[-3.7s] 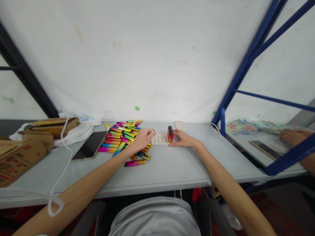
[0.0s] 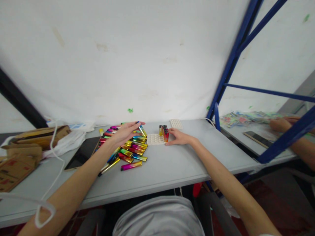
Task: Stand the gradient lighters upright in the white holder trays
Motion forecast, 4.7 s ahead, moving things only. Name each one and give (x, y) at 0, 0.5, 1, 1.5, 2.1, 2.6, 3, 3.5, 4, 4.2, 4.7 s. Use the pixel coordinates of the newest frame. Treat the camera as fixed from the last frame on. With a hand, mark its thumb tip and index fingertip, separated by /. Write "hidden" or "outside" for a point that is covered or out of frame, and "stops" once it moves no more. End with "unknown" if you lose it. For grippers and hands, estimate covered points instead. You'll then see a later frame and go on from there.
blue-gold gradient lighter: (142, 129) (142, 132) (140, 133) (142, 132) (162, 131) stops
green-gold gradient lighter: hidden hidden hidden hidden hidden hidden hidden (141, 134) (141, 134) (142, 133) (142, 126)
left hand: (142, 124)/(144, 124) (145, 124)/(144, 135) (143, 127)/(139, 136) (147, 127)/(144, 132) (163, 131)/(164, 130) (164, 131)/(164, 132) (160, 134)/(161, 126) (138, 134)/(140, 134) (139, 134)/(141, 134) (139, 134)/(142, 134) (143, 126)/(142, 126)

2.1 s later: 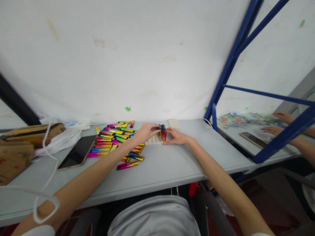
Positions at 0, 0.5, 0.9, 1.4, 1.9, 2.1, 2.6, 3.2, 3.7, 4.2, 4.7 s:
green-gold gradient lighter: hidden hidden hidden (139, 133) (139, 133) (139, 133) (139, 125) (136, 127) (138, 130) (143, 132) (159, 134)
left hand: (161, 131)/(162, 129) (161, 131)/(161, 132) (157, 134)/(159, 126) (136, 134)/(138, 133) (136, 133)/(138, 134) (137, 134)/(139, 133) (141, 125)/(139, 125) (137, 119)/(138, 129) (140, 125)/(138, 132) (149, 127)/(147, 129) (159, 135)/(160, 132)

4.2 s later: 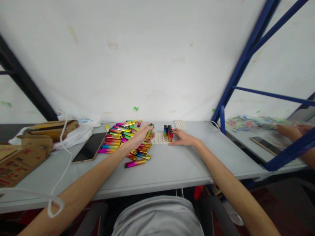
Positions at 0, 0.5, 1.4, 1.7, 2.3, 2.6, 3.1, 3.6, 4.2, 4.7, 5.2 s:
green-gold gradient lighter: (150, 131) (165, 135) (165, 133) (165, 133) (165, 133) (165, 133) (165, 133) (165, 133) (165, 133) (165, 133) hidden
blue-gold gradient lighter: hidden hidden hidden hidden (144, 137) (147, 128) (146, 126) (146, 129) (148, 130) (162, 134) (165, 134)
left hand: (156, 127)/(154, 129) (165, 135)/(167, 132) (165, 136)/(169, 129) (162, 132)/(164, 128) (141, 139)/(141, 137) (146, 132)/(145, 130) (149, 121)/(150, 123) (148, 123)/(148, 130) (151, 124)/(152, 128) (164, 133)/(164, 131) (168, 135)/(168, 134)

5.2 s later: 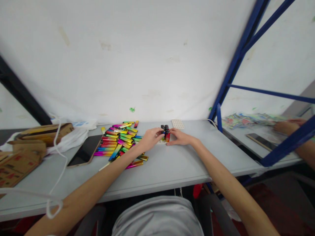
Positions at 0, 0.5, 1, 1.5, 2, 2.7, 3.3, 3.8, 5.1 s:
blue-gold gradient lighter: hidden hidden (141, 137) (144, 128) (142, 123) (141, 129) (143, 131) (144, 131) (145, 133)
left hand: (165, 135)/(166, 134) (160, 134)/(157, 134) (143, 139)/(141, 137) (146, 130)/(143, 127) (143, 121)/(143, 120) (142, 121)/(144, 130) (145, 127)/(144, 133) (145, 126)/(145, 133) (148, 126)/(149, 131)

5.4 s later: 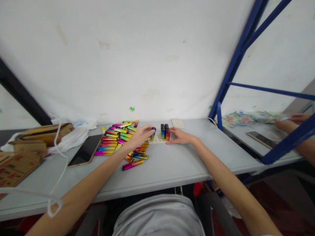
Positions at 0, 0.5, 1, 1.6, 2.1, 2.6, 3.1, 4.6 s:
blue-gold gradient lighter: (153, 134) (164, 135) stops
green-gold gradient lighter: hidden hidden hidden (140, 140) (142, 132) (141, 124) (138, 126) (157, 130)
left hand: (157, 132)/(155, 130) (163, 135)/(164, 132) (164, 138)/(164, 133) (141, 139)/(140, 138) (142, 135)/(141, 133) (143, 122)/(142, 123) (140, 119)/(144, 125) (159, 130)/(161, 128)

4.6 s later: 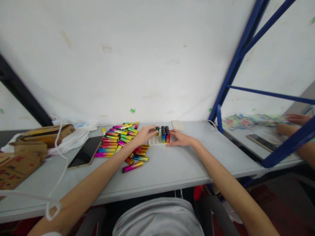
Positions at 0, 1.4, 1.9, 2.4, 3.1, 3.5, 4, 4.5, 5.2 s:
gold gradient lighter: hidden (141, 146) (143, 136) (142, 131) (143, 133) (143, 132) (145, 133) (147, 131) (158, 135)
left hand: (160, 132)/(161, 130) (140, 146)/(139, 146) (143, 138)/(141, 137) (148, 128)/(144, 127) (146, 128)/(143, 135) (147, 126)/(147, 134) (147, 129)/(144, 135) (152, 127)/(151, 130) (158, 135)/(160, 134)

